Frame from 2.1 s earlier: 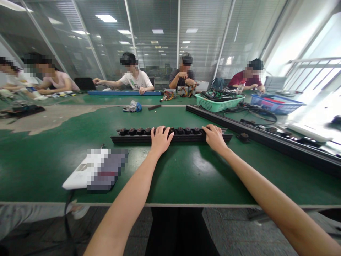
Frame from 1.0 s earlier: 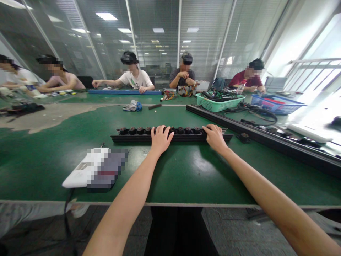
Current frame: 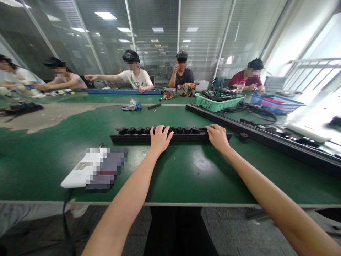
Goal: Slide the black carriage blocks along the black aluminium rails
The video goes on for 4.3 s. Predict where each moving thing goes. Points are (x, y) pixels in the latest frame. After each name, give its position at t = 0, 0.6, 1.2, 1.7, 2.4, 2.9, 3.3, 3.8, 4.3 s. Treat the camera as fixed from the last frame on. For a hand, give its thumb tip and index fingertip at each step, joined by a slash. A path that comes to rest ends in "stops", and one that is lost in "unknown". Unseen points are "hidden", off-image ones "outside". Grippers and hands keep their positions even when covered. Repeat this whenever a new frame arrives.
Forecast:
black carriage block: (213, 130) (213, 129) (214, 130) (215, 130) (216, 130) (218, 130) (219, 130) (219, 131) (222, 131)
right hand: (209, 131)/(204, 128) (209, 131)/(204, 128) (211, 131)/(206, 128) (211, 131)/(207, 128) (213, 131)/(209, 128) (214, 130)/(209, 127) (215, 131)/(210, 128) (216, 130)/(212, 128) (215, 129)/(218, 128)

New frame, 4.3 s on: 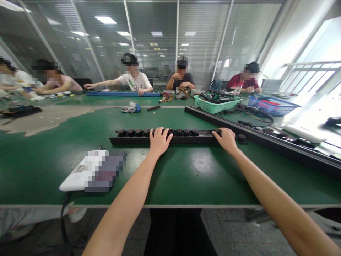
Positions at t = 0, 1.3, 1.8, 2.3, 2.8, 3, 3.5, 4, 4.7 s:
black carriage block: (220, 132) (224, 133) (225, 133) (226, 133) (227, 132) (227, 132) (229, 132) (231, 133) (232, 133)
right hand: (214, 131)/(216, 129) (217, 130)/(219, 131) (218, 130)/(220, 131) (219, 131)/(221, 130) (221, 131)/(223, 130) (221, 131)/(223, 131) (223, 131)/(225, 131) stops

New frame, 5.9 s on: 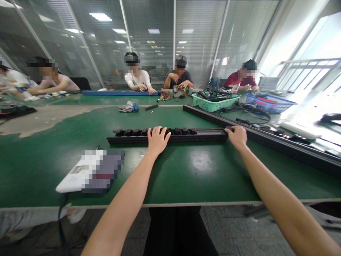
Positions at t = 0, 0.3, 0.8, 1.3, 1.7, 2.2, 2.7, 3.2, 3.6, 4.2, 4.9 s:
black carriage block: (233, 131) (234, 131) (249, 133) (248, 138) (248, 144) stops
right hand: (226, 129)/(229, 129) (228, 129)/(230, 129) (238, 127)/(241, 130) unknown

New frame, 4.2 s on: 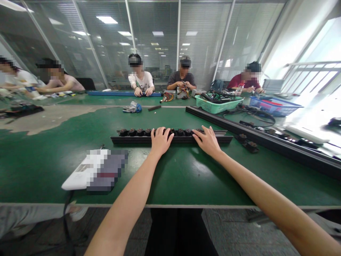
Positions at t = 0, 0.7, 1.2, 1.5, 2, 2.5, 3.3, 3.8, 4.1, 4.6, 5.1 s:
black carriage block: (199, 132) (200, 132) (202, 132) (203, 132) (204, 132) (206, 133) (208, 133) (209, 133) (210, 133) (212, 134) (214, 134)
right hand: (195, 135)/(193, 130) (197, 135)/(195, 132) (199, 135)/(196, 133) (199, 135)/(197, 133) (200, 135)/(198, 133) (202, 134)/(200, 133) (204, 133)/(202, 135) (205, 133)/(203, 135) (206, 133)/(204, 135) (207, 133)/(205, 135) (209, 132)/(207, 135)

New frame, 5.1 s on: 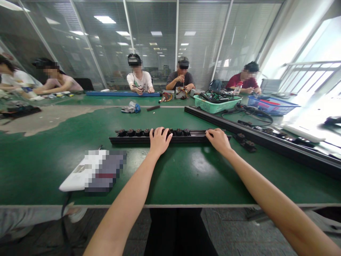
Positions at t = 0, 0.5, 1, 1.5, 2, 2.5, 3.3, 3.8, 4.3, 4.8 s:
black carriage block: (212, 134) (214, 134) (216, 134) (216, 134) (218, 133) (219, 133) (221, 133) (222, 133) stops
right hand: (207, 132)/(206, 134) (209, 132)/(208, 135) (211, 132)/(209, 134) (211, 132)/(210, 134) (213, 131)/(211, 134) (214, 131)/(213, 133) (216, 131)/(215, 133) stops

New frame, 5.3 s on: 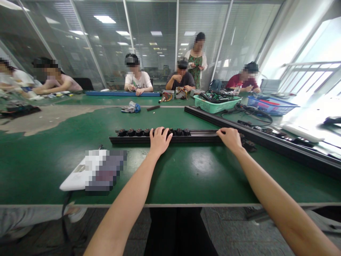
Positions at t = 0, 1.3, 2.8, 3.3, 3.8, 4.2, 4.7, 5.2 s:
black carriage block: (224, 132) (227, 133) (234, 132) (238, 133) (244, 137) (248, 138) stops
right hand: (218, 131)/(218, 133) (221, 130)/(221, 132) (227, 130)/(228, 131) (232, 132)/(233, 132) (236, 135)/(239, 137) (239, 132)/(244, 134) (190, 140)/(189, 129) (183, 139)/(183, 132)

